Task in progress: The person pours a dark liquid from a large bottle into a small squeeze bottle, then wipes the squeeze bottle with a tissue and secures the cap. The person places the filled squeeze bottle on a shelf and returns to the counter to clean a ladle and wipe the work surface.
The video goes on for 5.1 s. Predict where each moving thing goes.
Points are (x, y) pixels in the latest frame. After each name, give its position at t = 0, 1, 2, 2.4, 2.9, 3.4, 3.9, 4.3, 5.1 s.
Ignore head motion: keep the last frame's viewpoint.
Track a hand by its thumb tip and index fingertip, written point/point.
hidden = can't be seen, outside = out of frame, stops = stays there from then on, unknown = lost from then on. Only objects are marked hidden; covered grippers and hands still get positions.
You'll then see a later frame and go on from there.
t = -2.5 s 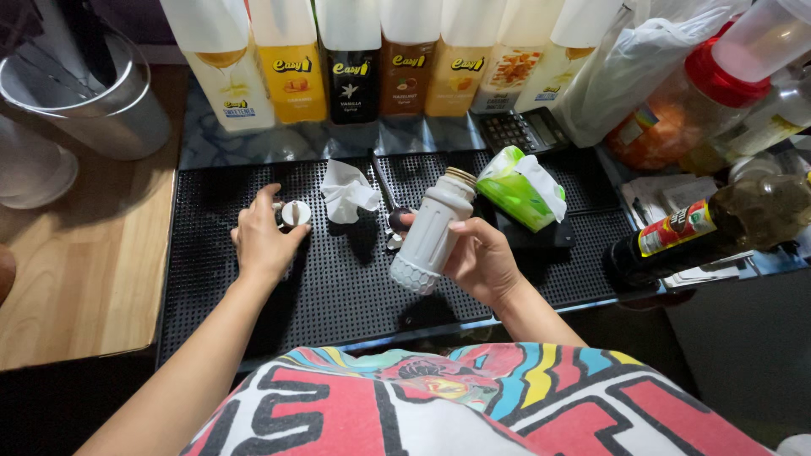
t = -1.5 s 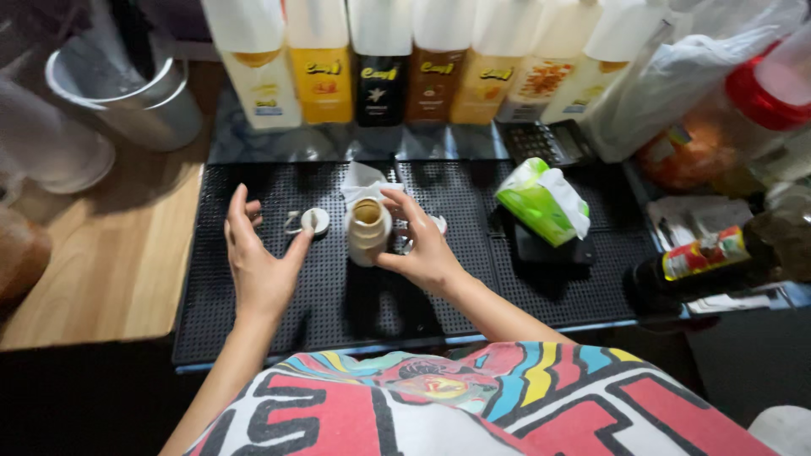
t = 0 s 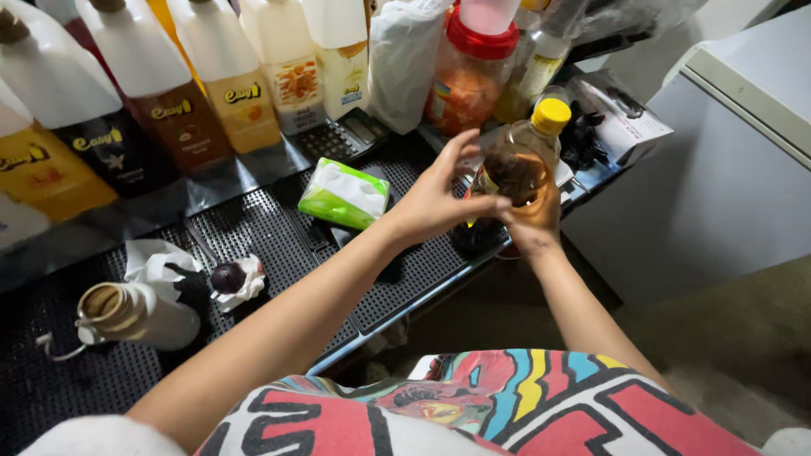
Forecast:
large soy sauce bottle with red label: (504, 187) outside outside hidden outside outside outside outside outside
yellow bottle cap: (550, 115) (253, 271) hidden hidden outside outside outside outside (207, 220)
left hand: (501, 208)/(474, 130) outside/(173, 374) outside outside outside outside outside outside/(1, 370) outside
right hand: (482, 196)/(515, 151) (246, 273)/(291, 273) outside/(67, 292) outside outside outside outside (27, 251)/outside (216, 220)/(204, 202)

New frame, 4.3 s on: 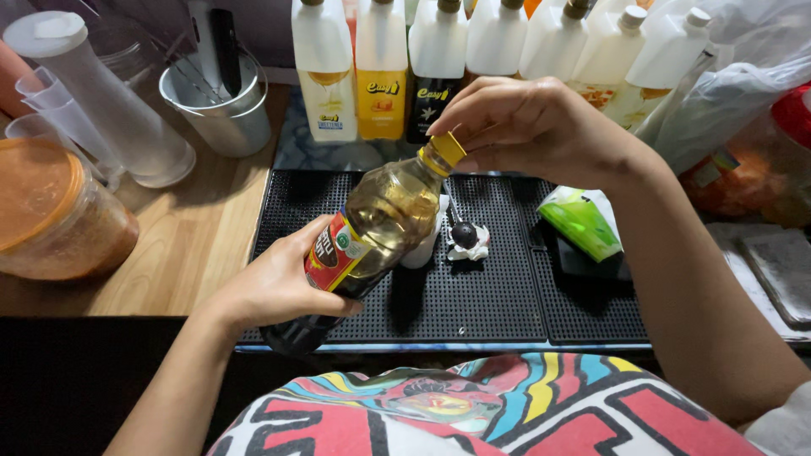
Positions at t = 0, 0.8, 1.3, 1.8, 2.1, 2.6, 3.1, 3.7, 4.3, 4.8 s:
large soy sauce bottle with red label: (360, 242) (341, 239) (338, 248) (336, 243) (336, 240) (340, 236) stops
yellow bottle cap: (447, 149) (500, 185) (482, 203) (480, 203) (480, 203) (478, 206) (476, 205) stops
left hand: (357, 311)/(360, 236) (341, 298)/(334, 226) (327, 297)/(326, 229) (322, 289)/(324, 223) (321, 284)/(326, 219) (323, 282)/(328, 214) (324, 282)/(328, 217) (324, 281)/(331, 211) stops
right hand: (463, 167)/(435, 135) (513, 187)/(501, 168) (497, 208)/(486, 188) (496, 208)/(483, 189) (494, 209)/(482, 190) (491, 211)/(479, 192) (490, 211)/(478, 191) (486, 211)/(474, 193) stops

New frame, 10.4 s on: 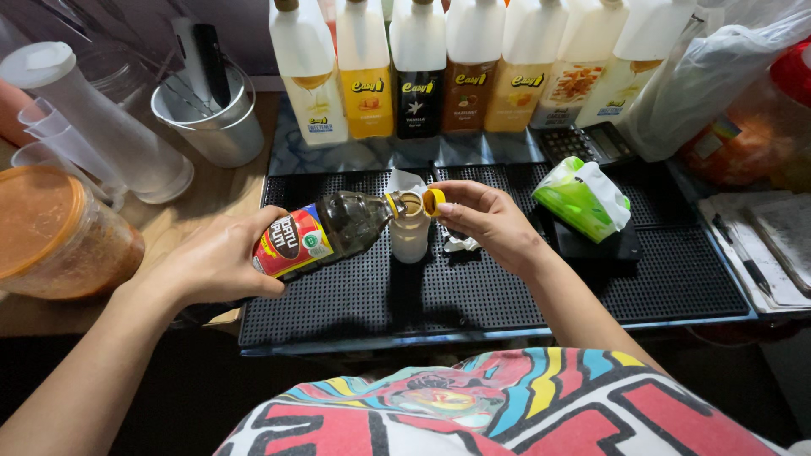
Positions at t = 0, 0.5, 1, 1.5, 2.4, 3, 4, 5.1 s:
right hand: (446, 205)/(432, 189) (445, 205)/(433, 190) (445, 206)/(432, 190) (444, 208)/(431, 191) (452, 200)/(440, 186) (454, 200)/(442, 184) (458, 198)/(448, 180) (453, 194)/(442, 176)

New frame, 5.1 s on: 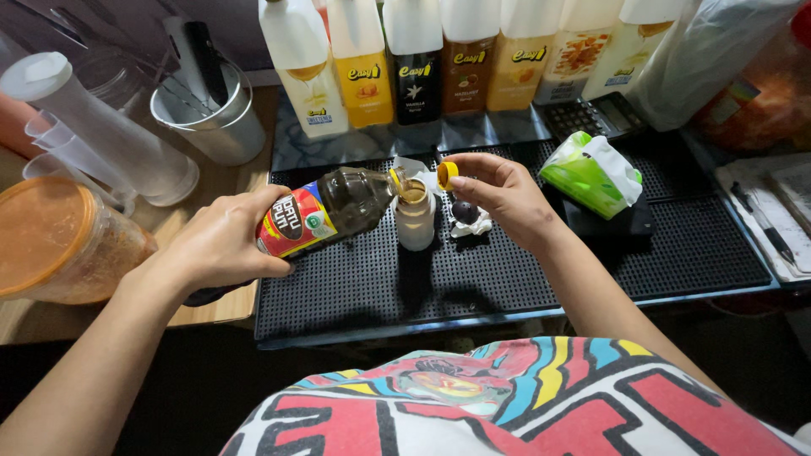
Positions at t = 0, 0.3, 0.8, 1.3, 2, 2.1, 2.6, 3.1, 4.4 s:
large soy sauce bottle with red label: (302, 219) (299, 218) (299, 215) (298, 217) (295, 216) (293, 216) (289, 214) stops
left hand: (290, 268)/(293, 200) (289, 268)/(292, 196) (288, 267)/(290, 193) (286, 268)/(289, 192) (283, 270)/(286, 193) (282, 268)/(284, 194) (281, 266)/(283, 191) stops

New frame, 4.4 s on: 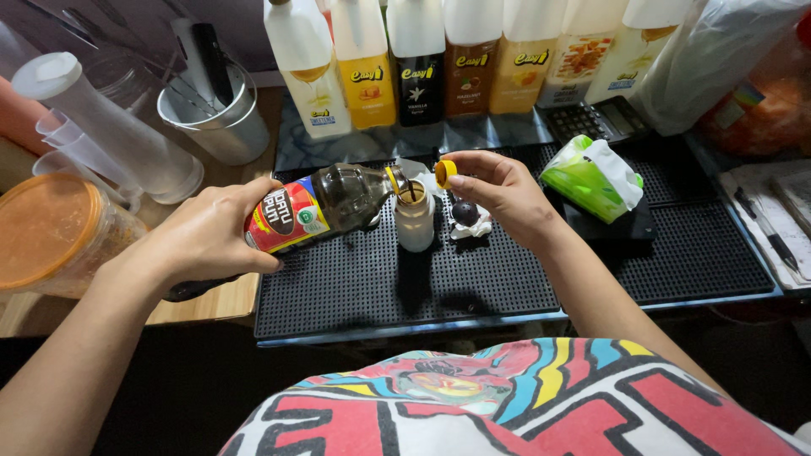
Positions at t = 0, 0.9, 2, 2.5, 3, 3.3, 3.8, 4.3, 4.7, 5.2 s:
yellow bottle cap: (445, 174) (445, 174) (451, 182) (451, 194) (462, 194) (463, 195) hidden hidden hidden hidden
right hand: (455, 178)/(445, 161) (454, 179)/(444, 162) (449, 195)/(446, 169) (447, 206)/(449, 189) (461, 201)/(447, 192) (444, 205)/(445, 199) (411, 235)/(415, 189) stops

